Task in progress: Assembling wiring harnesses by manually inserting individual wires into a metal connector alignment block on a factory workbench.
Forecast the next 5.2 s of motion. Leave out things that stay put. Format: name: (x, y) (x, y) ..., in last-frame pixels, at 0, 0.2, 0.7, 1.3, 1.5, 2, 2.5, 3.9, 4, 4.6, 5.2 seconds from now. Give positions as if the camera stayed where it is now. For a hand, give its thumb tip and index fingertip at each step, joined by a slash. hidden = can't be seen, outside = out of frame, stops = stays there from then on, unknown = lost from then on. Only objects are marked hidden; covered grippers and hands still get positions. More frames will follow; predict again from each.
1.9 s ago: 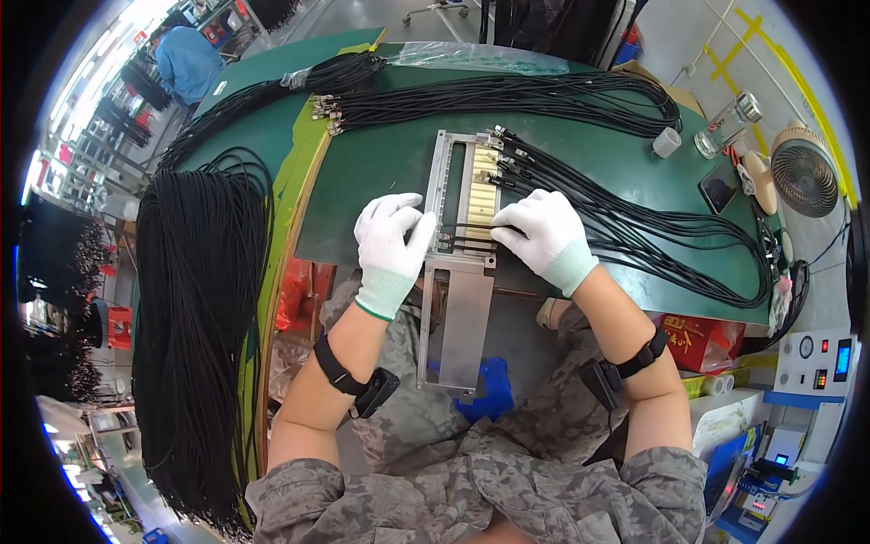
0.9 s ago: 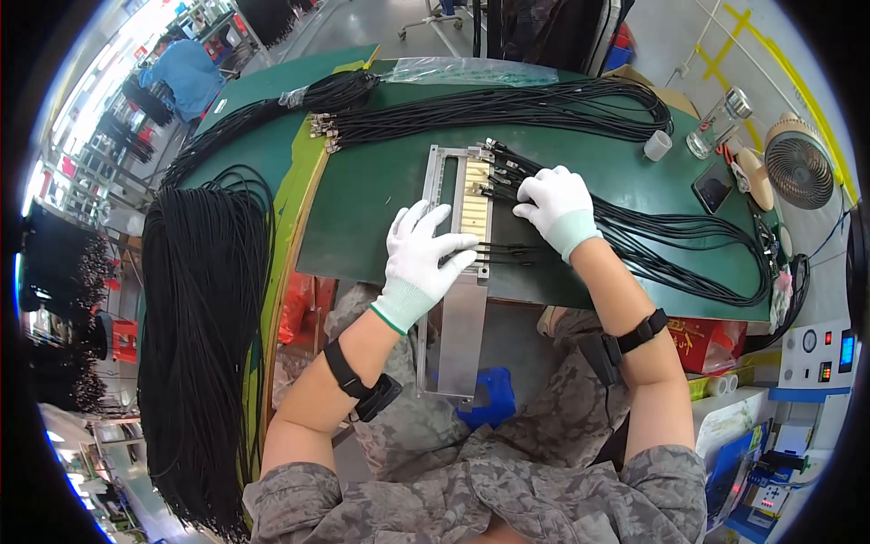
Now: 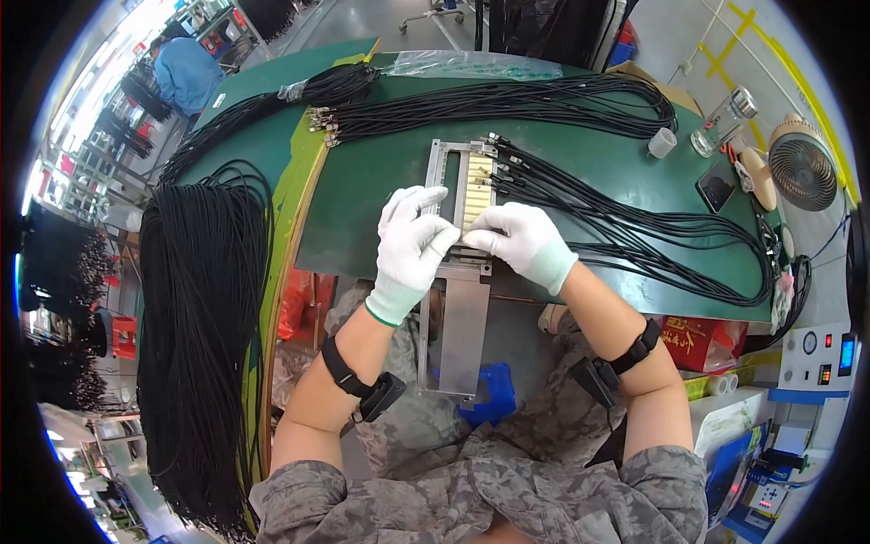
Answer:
black cable with metal connector: hidden hidden hidden hidden hidden hidden hidden (509, 187) (483, 210) (467, 210) (472, 218)
left hand: (456, 233)/(448, 231) (457, 236)/(450, 232) (430, 219)/(426, 217) (427, 216)/(431, 210) (457, 235)/(456, 214) (420, 230)/(426, 204) (444, 225)/(448, 205) (465, 221)/(455, 218) (460, 210)/(447, 208) (428, 203)/(421, 205) (418, 204)/(423, 197)
right hand: (475, 240)/(481, 229) (476, 241)/(481, 235) (500, 228)/(505, 222) (496, 226)/(504, 224) (487, 229)/(493, 226) (456, 195)/(466, 188) (440, 210)/(439, 207) (503, 196)/(509, 186) (478, 219)/(484, 207) (510, 221)/(515, 214) (529, 217)/(531, 214)

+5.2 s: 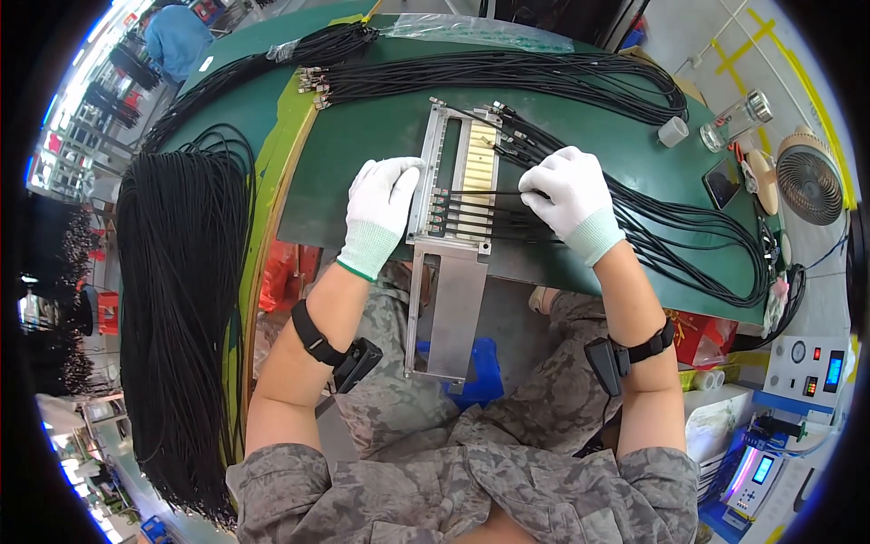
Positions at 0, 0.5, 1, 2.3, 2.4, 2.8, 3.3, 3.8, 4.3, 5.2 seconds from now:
black cable with metal connector: (474, 192) (491, 202) (491, 202) (491, 202) (491, 202) (491, 202) (491, 202) (491, 202) hidden hidden
black cable with metal connector: hidden (514, 155) (476, 187) (478, 185) (486, 184) (484, 201) (484, 201) (484, 201) hidden hidden
black cable with metal connector: hidden hidden hidden hidden hidden (514, 148) (476, 187) (489, 190) hidden hidden
left hand: (411, 173)/(416, 166) (469, 211)/(473, 190) (465, 201)/(459, 193) (449, 187)/(448, 168) (464, 201)/(464, 177) (470, 213)/(471, 194) (443, 183)/(436, 183) (426, 174)/(431, 165) (483, 218)/(487, 192) (472, 186)/(476, 169)
right hand: (530, 193)/(532, 191) (515, 170)/(519, 160) (476, 190)/(481, 182) (500, 189)/(508, 184) (498, 185)/(507, 179) (520, 156)/(525, 148) (492, 195)/(498, 196) (529, 192)/(533, 195) (522, 199)/(522, 199) (528, 162)/(530, 151)

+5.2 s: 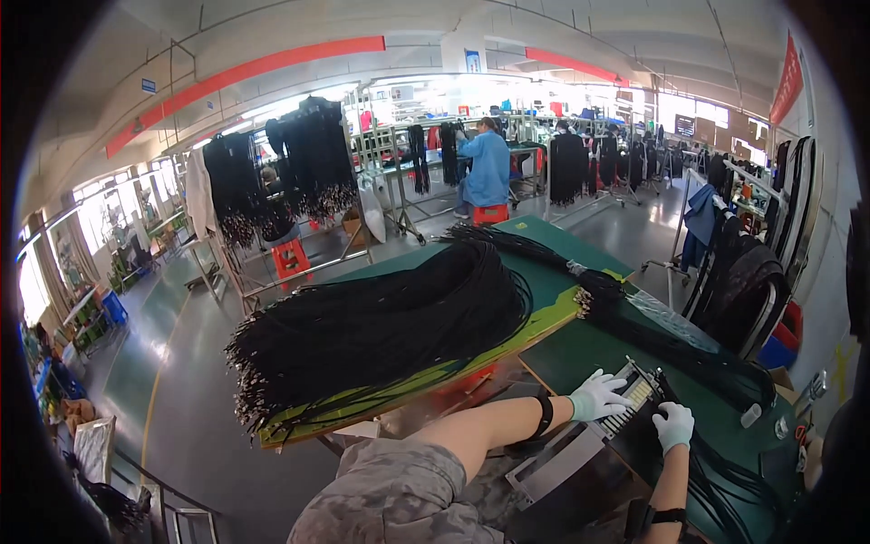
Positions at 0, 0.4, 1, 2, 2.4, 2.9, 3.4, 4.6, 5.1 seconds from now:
left hand: (621, 410)/(628, 405) (626, 426)/(634, 416) (622, 433)/(631, 421) (611, 391)/(619, 384) (606, 384)/(614, 377) (606, 385)/(616, 376) (606, 383)/(617, 374) (609, 396)/(617, 393) (611, 390)/(620, 385)
right hand: (658, 416)/(662, 411) (666, 426)/(670, 419) (659, 427)/(667, 419) outside unknown

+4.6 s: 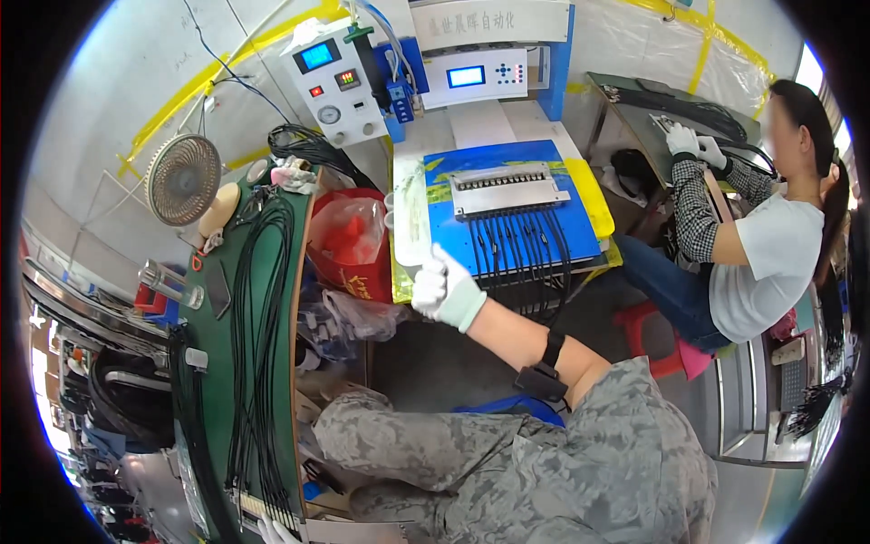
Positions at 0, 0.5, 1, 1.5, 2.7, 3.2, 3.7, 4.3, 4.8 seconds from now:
right hand: (430, 248)/(447, 278) (298, 410)/(332, 420) (294, 430)/(299, 456) (421, 281)/(414, 311) (346, 355)/(349, 384) (314, 404)/(314, 427) (310, 410)/(307, 433) (320, 416)/(324, 435) (258, 456)/(256, 449)

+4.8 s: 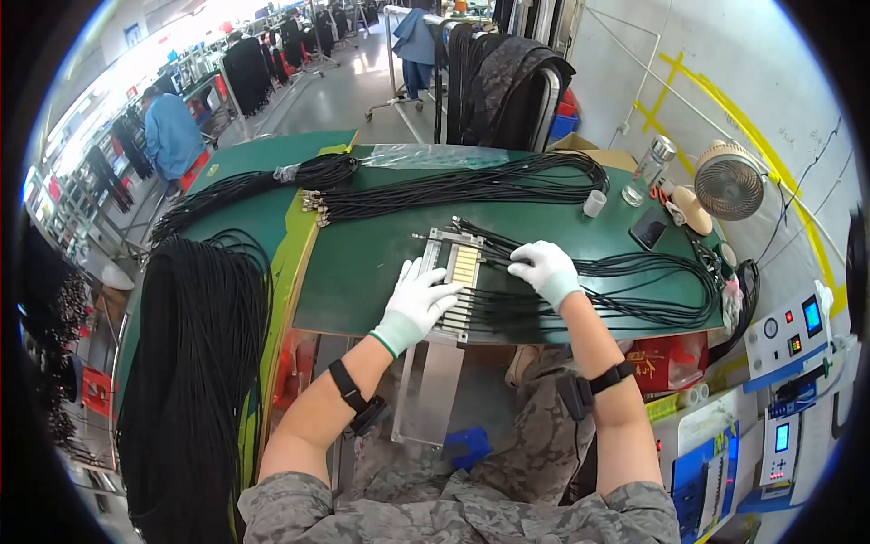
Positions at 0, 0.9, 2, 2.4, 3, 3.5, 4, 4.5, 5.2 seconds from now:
black cable with metal connector: (508, 261) (464, 273) hidden hidden hidden hidden hidden hidden (479, 254)
left hand: (451, 298)/(455, 283) (437, 271)/(433, 269) (405, 225)/(403, 221) (406, 232)/(410, 223) (406, 230)/(404, 225) (405, 243)/(405, 235) (404, 229)/(404, 225) (404, 227)/(399, 224) (428, 258)/(432, 255)
right hand: (511, 265)/(515, 260) (456, 280)/(462, 275) (656, 424)/(632, 439) (625, 384)/(599, 411) (607, 375)/(581, 399) (604, 373)/(589, 368) (658, 404)/(656, 390) (643, 386)/(635, 373) (502, 264)/(498, 261)

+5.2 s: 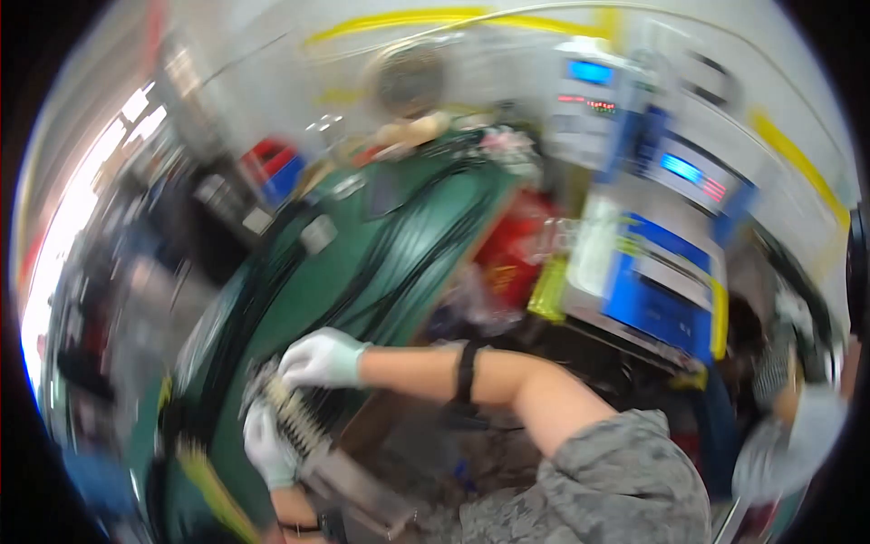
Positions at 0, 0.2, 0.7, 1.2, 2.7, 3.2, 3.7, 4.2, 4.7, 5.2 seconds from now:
black cable with metal connector: (279, 378) (286, 391) (290, 399) (298, 397) hidden (292, 404) stops
black cable with metal connector: hidden hidden hidden hidden hidden hidden (293, 350) (287, 383) (285, 396) (289, 389)
left hand: (267, 409)/(270, 402) (273, 404)/(273, 401) (264, 416)/(267, 418) (263, 415)/(266, 415) (267, 415)/(269, 417) (261, 417)/(263, 413) (302, 406)/(291, 393) (271, 402)/(273, 405) (273, 408)/(278, 412) (258, 407)/(260, 404)
right hand: (290, 375)/(291, 371) (283, 398)/(283, 390) (300, 385)/(304, 379) (303, 380)/(309, 375) (287, 407)/(287, 400) (303, 379)/(309, 372) (296, 361)/(299, 353) (289, 382)/(288, 376) (287, 408)/(285, 398) (299, 379)/(299, 374)

